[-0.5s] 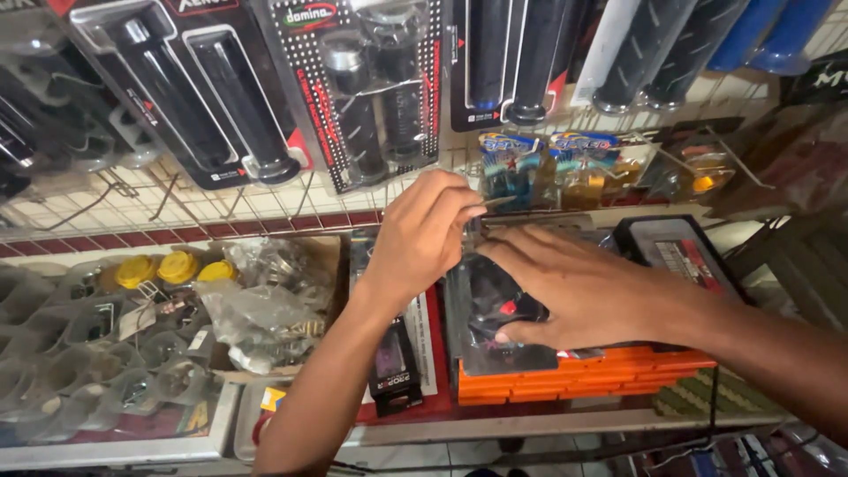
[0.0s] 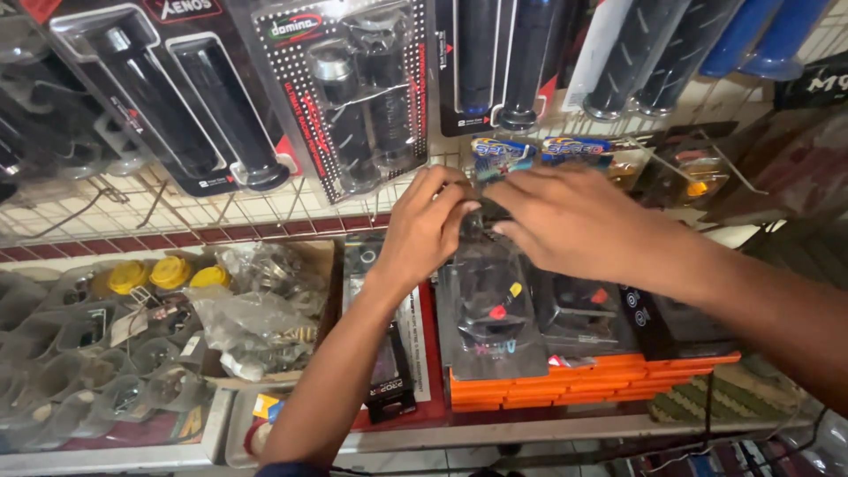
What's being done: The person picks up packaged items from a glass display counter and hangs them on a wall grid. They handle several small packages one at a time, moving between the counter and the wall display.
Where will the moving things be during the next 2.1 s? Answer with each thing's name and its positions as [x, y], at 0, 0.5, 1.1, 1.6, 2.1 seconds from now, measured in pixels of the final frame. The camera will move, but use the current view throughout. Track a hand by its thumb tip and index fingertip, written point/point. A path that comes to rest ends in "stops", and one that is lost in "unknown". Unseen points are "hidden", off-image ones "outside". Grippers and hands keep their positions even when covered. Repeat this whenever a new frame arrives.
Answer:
small clear packet with black part: [478, 228] [473, 225] [465, 224] [457, 215] [456, 215]
left hand: [474, 205]/[469, 196] [463, 197]/[464, 191] [453, 196]/[454, 191] [447, 178]/[439, 172] [446, 175]/[434, 170]
right hand: [502, 230]/[503, 201] [490, 200]/[490, 189] [499, 205]/[483, 186] [503, 208]/[483, 187] [476, 215]/[470, 205]

